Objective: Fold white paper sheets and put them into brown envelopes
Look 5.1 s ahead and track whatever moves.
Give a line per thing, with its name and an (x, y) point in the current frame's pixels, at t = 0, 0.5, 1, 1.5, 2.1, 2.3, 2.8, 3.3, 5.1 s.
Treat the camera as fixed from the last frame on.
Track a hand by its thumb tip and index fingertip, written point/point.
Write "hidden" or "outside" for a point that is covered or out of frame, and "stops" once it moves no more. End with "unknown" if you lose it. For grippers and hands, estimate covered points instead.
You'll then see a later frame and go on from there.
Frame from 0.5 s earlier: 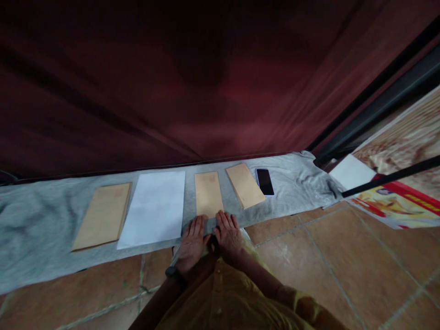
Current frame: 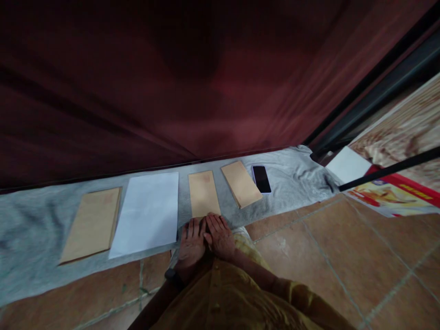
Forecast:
left hand: (200, 236)/(205, 219) (205, 237)/(204, 220) (205, 237)/(212, 221) (206, 237)/(213, 220) (206, 238)/(211, 221) (204, 239)/(201, 221) (205, 238)/(200, 220) (199, 216)/(193, 208) (207, 220)/(204, 221)
right hand: (204, 235)/(205, 219) (214, 232)/(214, 218) (212, 234)/(207, 221) (214, 235)/(210, 221) (213, 234)/(210, 221) (214, 232)/(212, 218) (211, 233)/(211, 218) (213, 228)/(215, 214) (238, 205)/(237, 203)

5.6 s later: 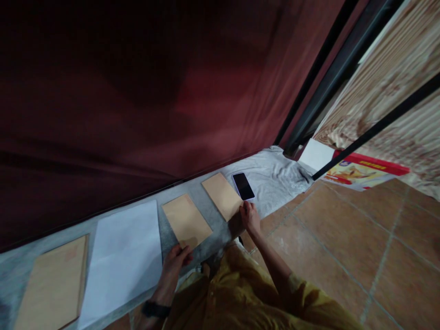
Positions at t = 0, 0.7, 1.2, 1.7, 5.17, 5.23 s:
brown envelope: (186, 222) (199, 202) (220, 190) (224, 193) stops
left hand: (194, 246)/(190, 247) (206, 231)/(203, 228) (230, 213)/(223, 212) (231, 213)/(224, 213) unknown
right hand: (243, 207)/(242, 202) (240, 210)/(236, 208) (241, 201)/(238, 198) (246, 205)/(242, 202) (230, 187)/(226, 183) (234, 188)/(231, 183)

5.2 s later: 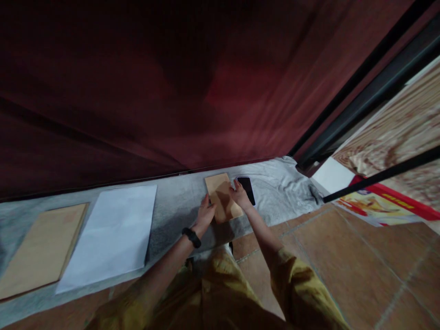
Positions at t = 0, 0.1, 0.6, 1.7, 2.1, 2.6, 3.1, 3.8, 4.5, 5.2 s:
white paper sheet: (114, 232) (114, 232) (114, 232) (114, 232) (114, 232) (114, 232) (111, 239) (155, 253) (134, 210) (173, 223)
right hand: (231, 190)/(229, 184) (236, 191)/(234, 185) (242, 218)/(241, 212) (243, 215)/(240, 215) (247, 216)/(243, 211) (200, 242)/(192, 234) (194, 245)/(187, 234) (180, 220)/(180, 223) (161, 211)/(156, 206) (208, 246)/(193, 239)

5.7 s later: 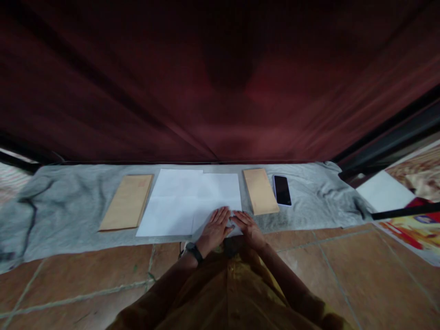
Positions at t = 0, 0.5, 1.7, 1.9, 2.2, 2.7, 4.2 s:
left hand: (231, 228)/(231, 213) (208, 238)/(219, 224) (211, 238)/(223, 223) (212, 235)/(223, 223) (213, 236)/(222, 223) (229, 207)/(232, 194) (202, 231)/(207, 229)
right hand: (239, 231)/(230, 220) (241, 234)/(231, 220) (212, 192)/(211, 185) (211, 192)/(210, 185) (222, 221)/(218, 211) (224, 224)/(221, 214) (242, 230)/(236, 226)

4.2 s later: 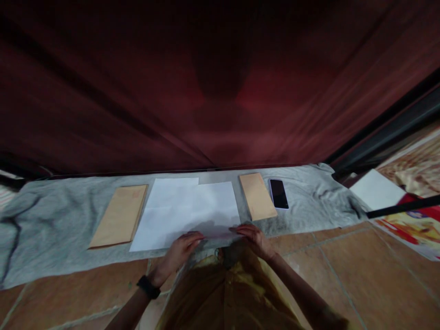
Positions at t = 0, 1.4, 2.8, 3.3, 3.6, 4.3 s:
left hand: (199, 241)/(205, 238) (197, 206)/(196, 212) (194, 208)/(193, 217) stops
right hand: (241, 237)/(234, 233) (237, 207)/(235, 210) (236, 207)/(238, 207) (236, 205)/(239, 205) (236, 204)/(238, 203) (230, 207)/(233, 201)

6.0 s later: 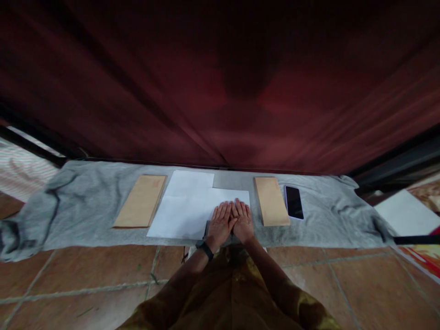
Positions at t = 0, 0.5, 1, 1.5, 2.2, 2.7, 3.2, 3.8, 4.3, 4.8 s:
white paper sheet: (227, 204) (227, 205) (226, 205) (228, 205) (230, 207) (231, 206) (233, 215) (231, 209) stops
left hand: (234, 219)/(231, 206) (226, 226)/(224, 213) (229, 232)/(227, 215) (230, 232)/(228, 218) (230, 232)/(229, 216) (226, 232)/(228, 217) (233, 240)/(233, 222) (231, 236)/(231, 221) stops
right hand: (232, 216)/(231, 204) (231, 215)/(231, 203) (236, 217)/(240, 205) (218, 215)/(214, 205) (229, 195)/(226, 189) (237, 194)/(237, 194) unknown

